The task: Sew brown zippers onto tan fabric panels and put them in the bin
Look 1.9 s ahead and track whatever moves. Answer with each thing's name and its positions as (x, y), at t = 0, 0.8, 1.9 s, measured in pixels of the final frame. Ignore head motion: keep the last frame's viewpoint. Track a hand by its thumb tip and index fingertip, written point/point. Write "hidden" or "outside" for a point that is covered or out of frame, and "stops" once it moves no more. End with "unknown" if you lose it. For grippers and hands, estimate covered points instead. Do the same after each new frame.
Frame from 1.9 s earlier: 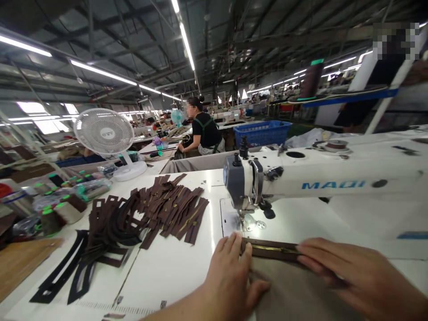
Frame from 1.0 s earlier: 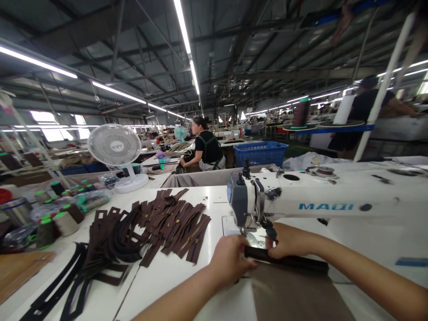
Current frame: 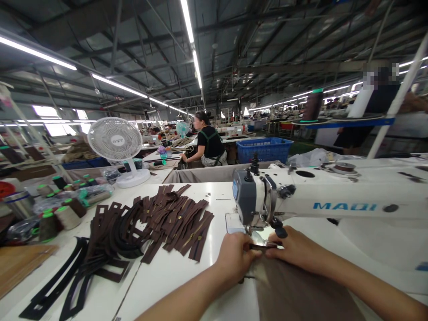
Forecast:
tan fabric panel: (298, 294) (284, 287) (293, 235)
brown zipper: (262, 248) (294, 252) (287, 255)
left hand: (260, 255)/(255, 252) outside (258, 272)/(256, 252)
right hand: (269, 253)/(272, 255) (279, 249)/(270, 254) (269, 255)/(256, 250)

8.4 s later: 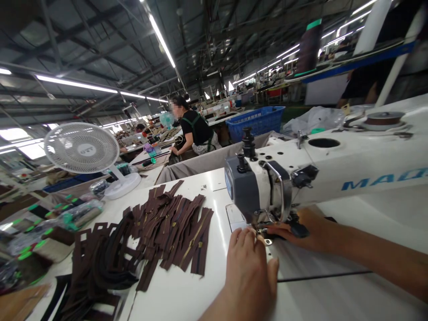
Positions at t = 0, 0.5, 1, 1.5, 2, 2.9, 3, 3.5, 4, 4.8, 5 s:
tan fabric panel: (308, 214) (308, 214) (323, 212) (347, 246) (345, 249) (356, 251) (377, 259) (408, 269) (362, 281) (350, 260) (341, 245)
brown zipper: (291, 229) (296, 228) (294, 247) (292, 288) (295, 296) (279, 259) (275, 256) (277, 244) (275, 267) (281, 270) (278, 261)
thread snips: hidden hidden hidden (288, 273) (284, 268) hidden hidden hidden outside (300, 290) (290, 271)
left hand: (274, 262)/(270, 243) (278, 262)/(268, 241) (274, 262)/(270, 245) (274, 261)/(271, 249) (272, 258)/(267, 247) (287, 319)/(284, 286) (296, 300)/(279, 277) (272, 251)/(269, 254) (293, 309)/(293, 305) (293, 305)/(281, 274) (286, 290)/(275, 261)

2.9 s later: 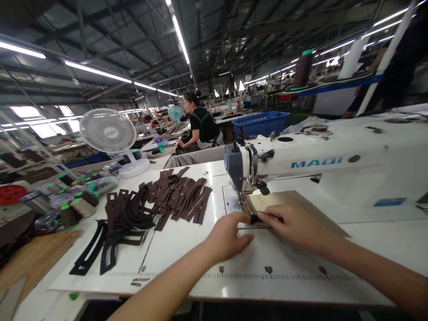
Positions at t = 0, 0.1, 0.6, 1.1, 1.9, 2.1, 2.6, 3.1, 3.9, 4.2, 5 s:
tan fabric panel: (294, 203) (301, 204) (315, 210) (295, 220) (294, 214) (292, 206) (289, 202) (290, 201) (284, 199) (284, 199) (283, 192)
brown zipper: (251, 210) (248, 207) (251, 202) (249, 216) (253, 221) (252, 218) (251, 216) (250, 215) (246, 206) stops
thread snips: hidden hidden hidden (271, 246) (262, 232) (259, 223) (255, 206) (256, 213) (259, 226) (258, 226) (256, 214)
left hand: (250, 240)/(252, 225) (257, 230)/(250, 220) (248, 206)/(246, 208) (255, 237)/(256, 236) (256, 238)/(252, 223) (254, 232)/(250, 217) (252, 227)/(247, 214) (253, 227)/(249, 212) (246, 217)/(248, 218) (246, 220)/(249, 223) (243, 212)/(246, 211)
right hand: (261, 217)/(267, 230) (257, 207)/(266, 222) (260, 202)/(260, 207) (269, 239)/(259, 240) (258, 222)/(247, 214) (256, 214)/(245, 209) (250, 203)/(248, 207) (250, 197)/(246, 202) (257, 217)/(246, 212) (256, 215)/(248, 217) (255, 206)/(244, 204)

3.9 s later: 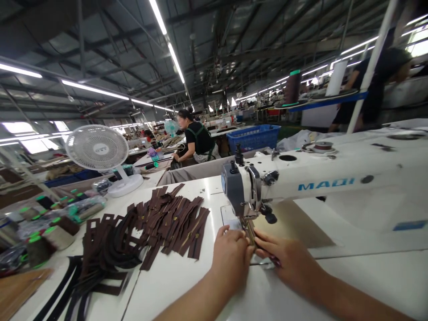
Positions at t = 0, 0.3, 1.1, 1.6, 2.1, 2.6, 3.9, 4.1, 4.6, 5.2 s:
tan fabric panel: (294, 225) (295, 225) (291, 216) (292, 215) (307, 245) (298, 269) (312, 288) (304, 285) (294, 270) (298, 271)
brown zipper: (251, 234) (251, 236) (249, 232) (249, 230) (262, 222) (271, 228) (274, 226) (270, 225) stops
thread snips: (269, 260) (267, 260) (263, 242) (263, 240) hidden hidden hidden hidden hidden hidden
left hand: (252, 248)/(254, 249) (252, 252)/(256, 256) (248, 240)/(251, 240) (247, 239)/(250, 240) (247, 240)/(252, 238) (257, 250)/(253, 240) (254, 245)/(256, 242) stops
right hand: (265, 248)/(252, 241) (263, 246)/(254, 247) (261, 232)/(247, 229) (259, 230)/(248, 229) unknown

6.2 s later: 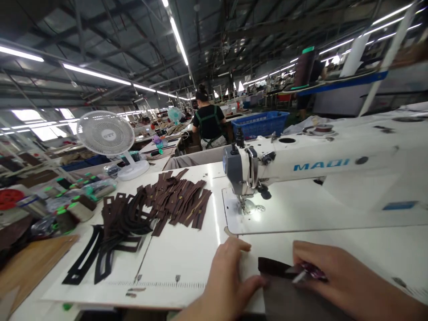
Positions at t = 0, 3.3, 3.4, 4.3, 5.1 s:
thread snips: (308, 272) hidden hidden (336, 295) (415, 313)
tan fabric panel: hidden hidden (353, 260) (313, 236) (321, 243)
left hand: (254, 271)/(253, 259) (228, 240)/(220, 213) (242, 256)/(239, 222) (289, 266)/(293, 276) (283, 264)/(286, 264)

